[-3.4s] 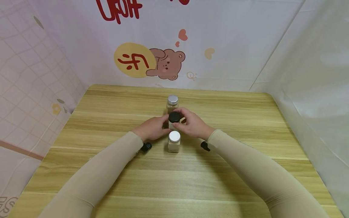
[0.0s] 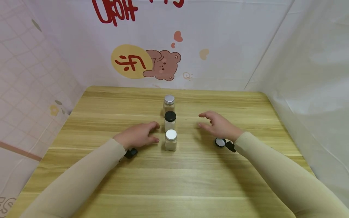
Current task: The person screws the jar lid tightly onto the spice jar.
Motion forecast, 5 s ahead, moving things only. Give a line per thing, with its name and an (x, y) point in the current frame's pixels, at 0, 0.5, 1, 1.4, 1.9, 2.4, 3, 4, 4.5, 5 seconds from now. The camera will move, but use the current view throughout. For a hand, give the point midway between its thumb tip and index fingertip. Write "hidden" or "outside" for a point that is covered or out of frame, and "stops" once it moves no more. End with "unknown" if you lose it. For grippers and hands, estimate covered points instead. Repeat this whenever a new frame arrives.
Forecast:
black jar lid: (220, 142) (220, 142) (219, 142) (219, 142) (216, 139) (211, 136) (202, 134) (189, 133) (187, 134) (184, 135)
left hand: (160, 135) (163, 142) (167, 144) stops
right hand: (200, 121) (209, 134) (218, 144) (220, 144) (216, 141) (210, 139) (201, 136) (187, 136) (185, 137) (182, 137)

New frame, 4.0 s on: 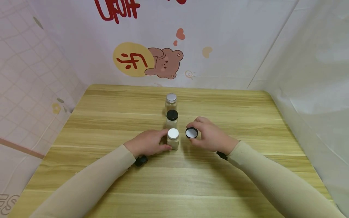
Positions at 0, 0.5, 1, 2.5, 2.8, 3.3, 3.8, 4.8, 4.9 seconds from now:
black jar lid: (191, 133) (189, 133) (186, 134) (186, 133) (186, 132) (185, 132) (183, 131) (178, 131) (177, 131)
right hand: (190, 135) (187, 136) (184, 136) (183, 135) (184, 134) (183, 134) (182, 131) (178, 130) (178, 130)

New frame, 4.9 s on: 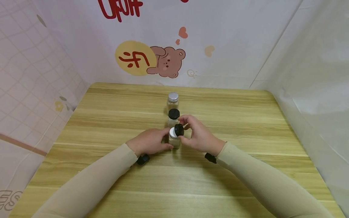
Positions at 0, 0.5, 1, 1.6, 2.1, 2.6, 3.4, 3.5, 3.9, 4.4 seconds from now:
right hand: (179, 129) (177, 130) (174, 132) (172, 135) stops

